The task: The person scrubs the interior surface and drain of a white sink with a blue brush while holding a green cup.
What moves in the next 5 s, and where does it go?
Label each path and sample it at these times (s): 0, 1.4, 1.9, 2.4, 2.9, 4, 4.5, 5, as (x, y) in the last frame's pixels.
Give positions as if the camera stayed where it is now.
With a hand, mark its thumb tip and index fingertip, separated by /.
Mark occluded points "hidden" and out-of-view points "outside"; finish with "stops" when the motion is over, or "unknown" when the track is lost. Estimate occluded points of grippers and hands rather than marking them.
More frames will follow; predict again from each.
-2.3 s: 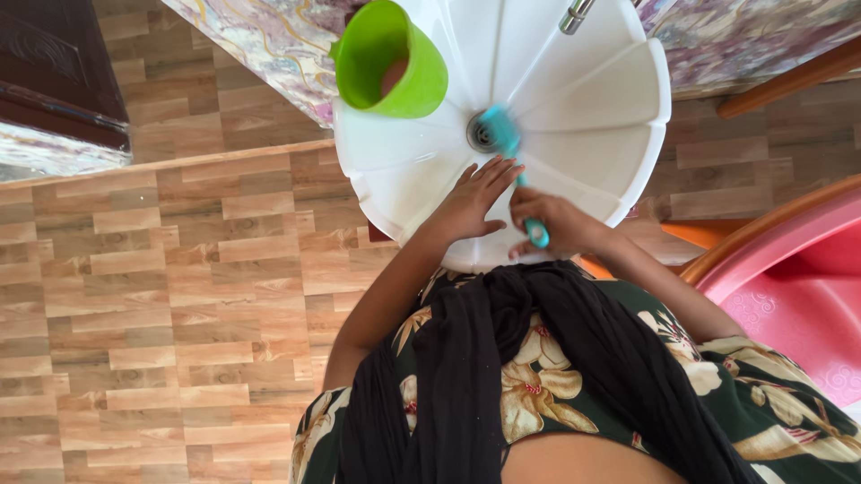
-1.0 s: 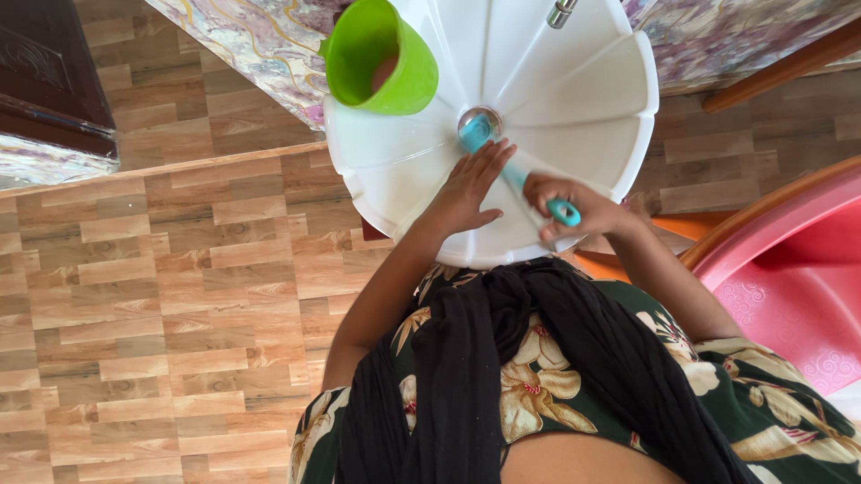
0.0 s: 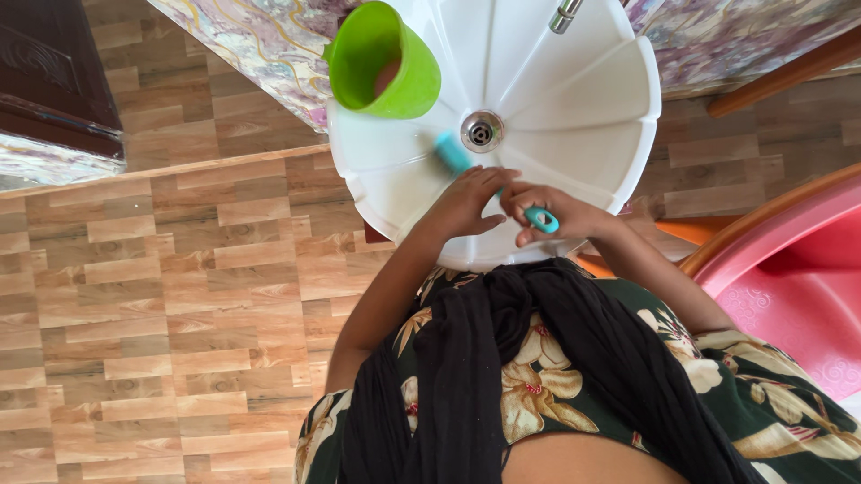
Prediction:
turquoise scrub brush: (495, 186) (525, 174) (491, 208) (513, 170) (518, 176) (512, 170) (512, 177) (523, 168)
left hand: (501, 223)/(515, 182) (496, 218)/(515, 160) (503, 226)/(522, 181) (495, 222)/(517, 161) (493, 224)/(511, 166) (493, 225)/(512, 164) (492, 232)/(512, 174) (493, 230)/(513, 172)
right hand: (518, 248)/(537, 225) (509, 255)/(533, 233) (529, 264)/(540, 242) (508, 230)/(537, 211) (502, 245)/(528, 226) (503, 237)/(531, 216) (501, 244)/(527, 227) (496, 239)/(522, 224)

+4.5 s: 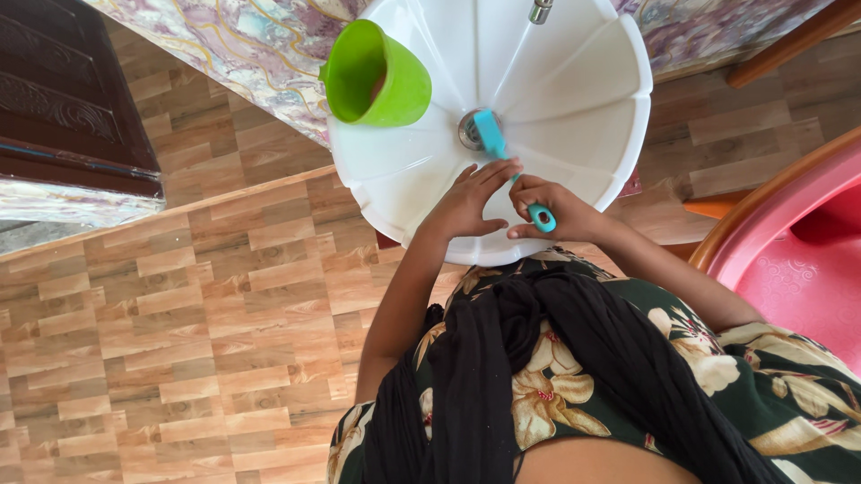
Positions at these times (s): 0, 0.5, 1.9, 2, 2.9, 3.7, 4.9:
turquoise scrub brush: (513, 172) (524, 162) (501, 192) (481, 215) (487, 211) (481, 210) (509, 171)
left hand: (502, 229)/(516, 169) (503, 227)/(516, 167) (498, 218)/(515, 177) (502, 220)/(517, 198) (501, 216)/(515, 195) (497, 209)/(508, 200) (501, 198)/(513, 168)
right hand: (509, 240)/(534, 220) (505, 236)/(529, 218) (512, 269)/(528, 241) (518, 276)/(529, 251) (516, 275)/(531, 249) (513, 265)/(527, 244) (507, 236)/(534, 217)

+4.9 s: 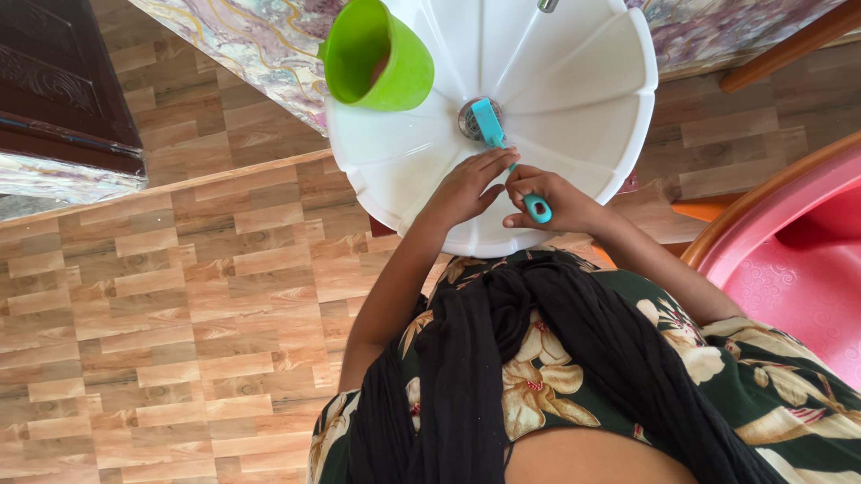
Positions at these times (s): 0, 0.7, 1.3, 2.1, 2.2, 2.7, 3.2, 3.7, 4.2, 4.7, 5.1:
turquoise scrub brush: (510, 161) (504, 175) (499, 173) (491, 181) (515, 152) (509, 163) (507, 179) (487, 194) (513, 159) (532, 152) (531, 151)
left hand: (499, 189)/(513, 159) (495, 190)/(493, 183) (493, 189)/(510, 164) (488, 187)/(508, 167) (496, 182)/(513, 154) (493, 180)/(514, 159) (491, 187)/(506, 153) (501, 194)/(518, 179) (507, 193)/(520, 158) stops
right hand: (504, 227)/(532, 209) (516, 244)/(538, 221) (504, 236)/(530, 214) (506, 240)/(531, 217) (504, 222)/(532, 204) (501, 235)/(526, 215) (514, 252)/(535, 226) (508, 254)/(530, 231) (505, 227)/(533, 208) (503, 229)/(527, 212) (508, 225)/(534, 207)

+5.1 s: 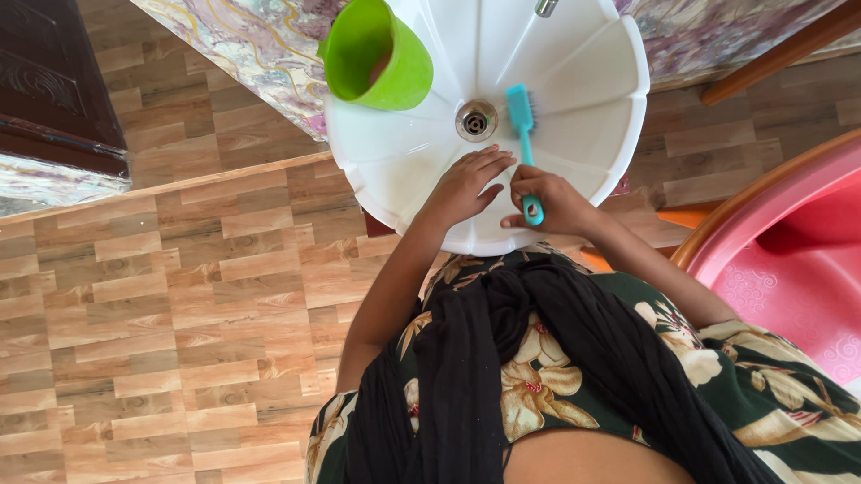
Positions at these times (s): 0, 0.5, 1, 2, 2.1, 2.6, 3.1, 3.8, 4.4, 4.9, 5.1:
turquoise scrub brush: (526, 153) (513, 167) (479, 201) (497, 179) (515, 156) (522, 151) (513, 166) (502, 162) (492, 180) (478, 202) (515, 151)
left hand: (498, 188)/(513, 160) (494, 200)/(511, 153) (481, 202)/(506, 161) (490, 196)/(505, 171) (492, 191)/(511, 162) (493, 198)/(509, 160) stops
right hand: (503, 226)/(528, 208) (498, 243)/(521, 223) (512, 261)/(527, 237) (514, 239)/(539, 216) (507, 230)/(532, 212) (502, 228)/(522, 209) (504, 238)/(529, 218) (501, 228)/(524, 209) (500, 239)/(524, 220) (512, 261)/(526, 234) (493, 229)/(511, 210)

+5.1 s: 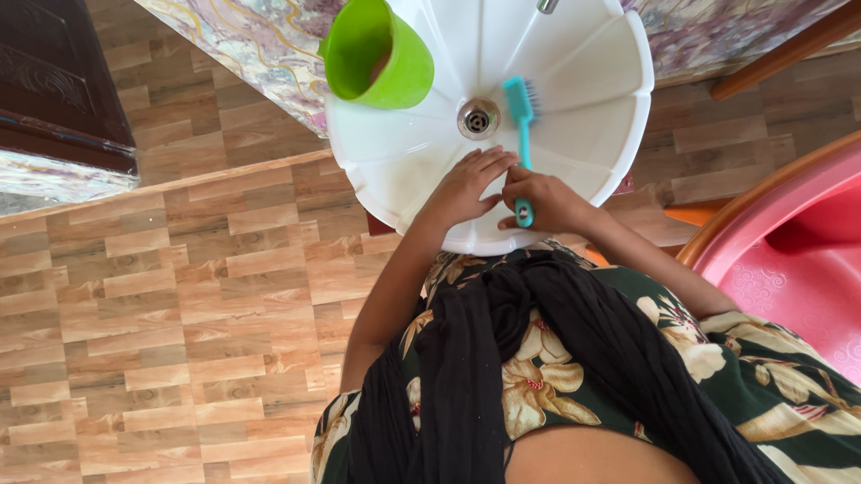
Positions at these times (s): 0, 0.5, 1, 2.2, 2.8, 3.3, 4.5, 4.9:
turquoise scrub brush: (523, 149) (505, 164) (508, 176) (485, 201) (507, 155) (515, 161) (522, 155) (540, 136)
left hand: (498, 199)/(515, 159) (495, 200)/(513, 155) (495, 195)/(507, 150) (481, 206)/(503, 148) (492, 211)/(508, 155) stops
right hand: (500, 228)/(518, 209) (507, 241)/(531, 217) (520, 243)/(542, 219) (525, 269)/(533, 238) (500, 232)/(522, 211) (494, 238)/(511, 218) (500, 235)/(521, 212) (502, 218)/(524, 197)

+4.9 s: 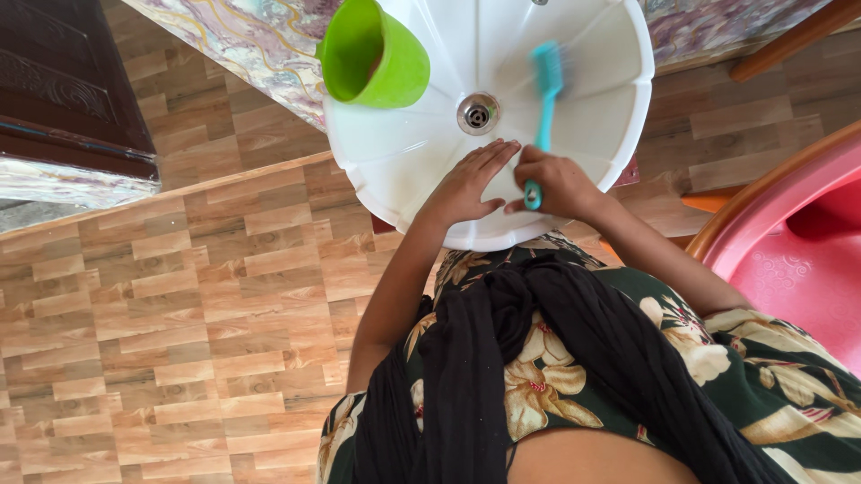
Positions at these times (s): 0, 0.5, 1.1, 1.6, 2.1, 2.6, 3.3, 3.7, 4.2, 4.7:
turquoise scrub brush: (545, 126) (500, 173) (509, 155) (531, 143) (513, 164) (482, 197) (537, 136) (532, 141) (511, 161) (488, 195)
left hand: (500, 206)/(516, 144) (498, 204)/(517, 150) (499, 202)/(515, 149) (502, 206)/(519, 154) (501, 210)/(520, 154) (494, 203)/(525, 161) (504, 208)/(520, 147) (505, 209)/(524, 149) (504, 207)/(522, 147) (514, 198)/(534, 164)
right hand: (507, 211)/(529, 189) (505, 256)/(522, 224) (516, 225)/(541, 197) (503, 225)/(525, 204) (517, 244)/(538, 216) (523, 266)/(535, 234) (511, 214)/(537, 195) (507, 221)/(528, 203) (513, 239)/(540, 214) (524, 255)/(541, 228)

